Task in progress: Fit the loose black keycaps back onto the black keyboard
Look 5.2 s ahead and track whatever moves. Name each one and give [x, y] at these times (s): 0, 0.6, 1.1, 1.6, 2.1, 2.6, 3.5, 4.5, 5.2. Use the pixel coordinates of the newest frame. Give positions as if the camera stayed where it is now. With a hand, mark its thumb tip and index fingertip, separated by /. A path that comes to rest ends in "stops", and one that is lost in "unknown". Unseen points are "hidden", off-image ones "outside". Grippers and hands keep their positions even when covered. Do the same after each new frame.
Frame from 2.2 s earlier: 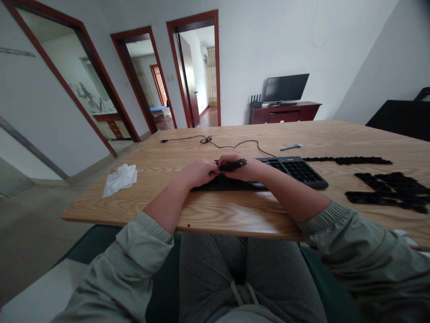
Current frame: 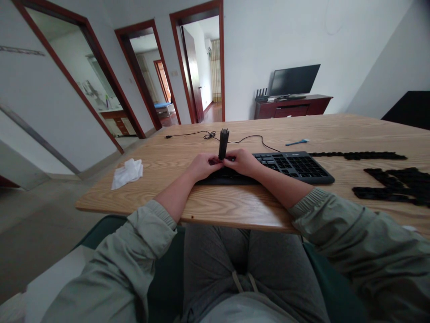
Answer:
black stick-shaped tool: [223, 144] [226, 145] [226, 144] [228, 146] [230, 148] [229, 140] [235, 142] stops
left hand: [223, 165]/[223, 164] [225, 165]/[224, 163] [225, 165]/[223, 164] [225, 164]/[222, 163] [225, 164]/[224, 162] [223, 157]/[223, 157] [224, 161]/[218, 156] [222, 168]/[221, 159] [218, 168]/[221, 168]
right hand: [224, 162]/[220, 163] [223, 161]/[219, 162] [223, 161]/[220, 162] [223, 162]/[220, 162] [224, 161]/[219, 160] [222, 160]/[219, 158] [223, 149]/[226, 156] [219, 154]/[231, 163] [221, 153]/[229, 162]

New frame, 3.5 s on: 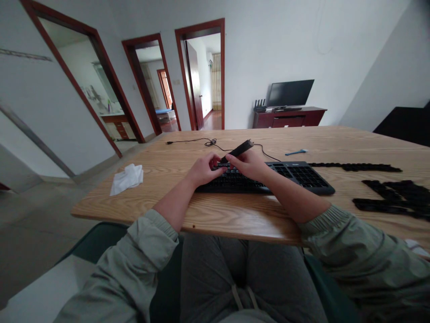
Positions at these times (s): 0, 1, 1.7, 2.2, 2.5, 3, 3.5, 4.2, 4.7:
black stick-shaped tool: [238, 151] [238, 154] [239, 154] [238, 152] [234, 152] [237, 152] [238, 155] [237, 155] [228, 154]
left hand: [227, 169]/[220, 164] [224, 176]/[223, 167] [219, 176]/[222, 176] [219, 176]/[222, 176] [219, 176]/[220, 177] [219, 175]/[221, 176] [221, 177]/[224, 178] [224, 177]/[224, 164] [225, 164]/[223, 163]
right hand: [226, 158]/[229, 164] [222, 162]/[233, 171] [224, 161]/[231, 171] [223, 160]/[230, 170] [220, 160]/[227, 168] [223, 160]/[230, 170] [225, 165]/[228, 169] [224, 165]/[225, 164] [233, 182]/[223, 176]

